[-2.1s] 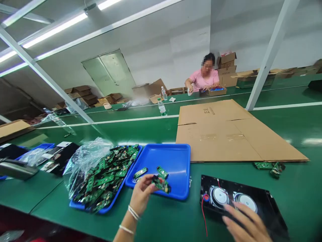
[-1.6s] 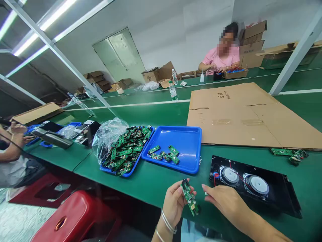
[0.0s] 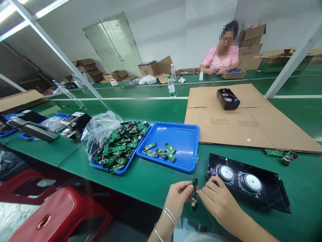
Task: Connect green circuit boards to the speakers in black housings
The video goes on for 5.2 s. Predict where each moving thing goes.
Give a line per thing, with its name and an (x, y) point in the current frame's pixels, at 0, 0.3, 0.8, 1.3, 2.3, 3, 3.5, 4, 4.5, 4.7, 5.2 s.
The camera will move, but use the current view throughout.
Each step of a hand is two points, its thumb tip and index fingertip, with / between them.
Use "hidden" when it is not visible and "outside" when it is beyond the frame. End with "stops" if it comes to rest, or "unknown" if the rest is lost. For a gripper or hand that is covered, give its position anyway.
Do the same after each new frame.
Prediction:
green circuit board: (194, 194) (195, 195) (197, 195) (195, 194) (223, 197) (223, 197) (224, 197) (224, 197) (229, 202) (226, 185) (223, 168)
left hand: (196, 186)/(197, 186) (198, 188)/(199, 186) (199, 189)/(200, 187) (201, 202)/(196, 188) (230, 199)/(215, 187) (227, 194)/(217, 191) unknown
right hand: (202, 191)/(202, 201) (205, 197)/(199, 200) (207, 198)/(201, 200) (233, 175)/(229, 176) (245, 183)/(243, 180) (241, 184)/(238, 183) (242, 184)/(236, 182) (245, 187)/(237, 187) (240, 175)/(238, 176) (238, 169)/(235, 171) (236, 171)/(232, 174)

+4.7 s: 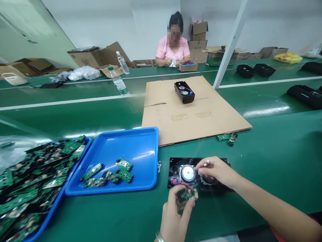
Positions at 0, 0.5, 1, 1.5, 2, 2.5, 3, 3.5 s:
green circuit board: (187, 196) (183, 176) (184, 177) (186, 176) (189, 176) (189, 182) (187, 176) (189, 177)
left hand: (192, 196)/(185, 190) (185, 179)/(179, 168) (185, 179)/(183, 167) (187, 179)/(186, 167) (189, 180)/(190, 168) (187, 183)/(194, 179) (186, 177)/(185, 170) (189, 180)/(187, 170)
right hand: (196, 172)/(195, 172) (195, 175)/(192, 180) (197, 181)/(197, 187) (197, 181)/(195, 186) (197, 182)/(197, 188) (193, 179)/(193, 182) (205, 173)/(203, 172) (201, 178)/(196, 181)

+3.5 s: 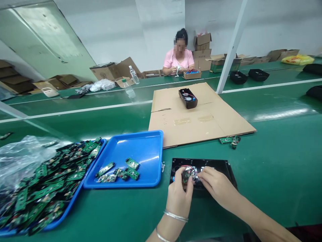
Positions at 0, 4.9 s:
black housing with two speakers: (188, 98) (202, 179)
left hand: (189, 177)/(188, 169) (130, 170)/(132, 166)
right hand: (201, 177)/(197, 180) (211, 194)/(203, 196)

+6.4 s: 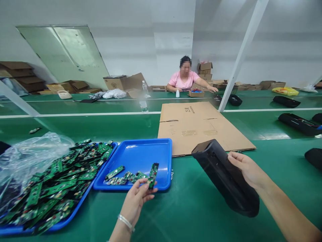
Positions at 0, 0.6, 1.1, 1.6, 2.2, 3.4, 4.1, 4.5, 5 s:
green circuit board: (153, 176) (161, 207) (165, 206) (171, 202) (180, 196) (185, 205) (186, 207) (187, 212) (190, 208)
black housing with two speakers: (225, 177) (227, 184) (217, 181) (216, 186) stops
left hand: (151, 182)/(148, 181) (161, 217)/(158, 208) (163, 218)/(160, 211) unknown
right hand: (227, 156)/(229, 163) (229, 161)/(227, 167) (211, 187)/(211, 192) (203, 187)/(200, 174) (196, 194)/(191, 198) (195, 202)/(190, 208) (196, 207)/(190, 209) (196, 208)/(192, 217) (225, 174)/(223, 175)

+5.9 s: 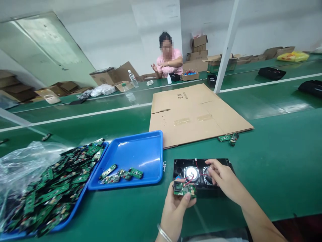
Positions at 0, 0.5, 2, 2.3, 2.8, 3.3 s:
green circuit board: (185, 190) (191, 181) (188, 182) (185, 182) (187, 179) (189, 177)
left hand: (190, 191)/(184, 183) (196, 185)/(190, 173) (193, 182)/(194, 175) (190, 185)/(188, 178) (191, 182)/(189, 174) (192, 180)/(191, 172)
right hand: (208, 168)/(205, 166) (199, 179)/(198, 184) (195, 179)/(192, 177) (197, 167)/(192, 164) (201, 179)/(199, 185) (201, 176)/(201, 183)

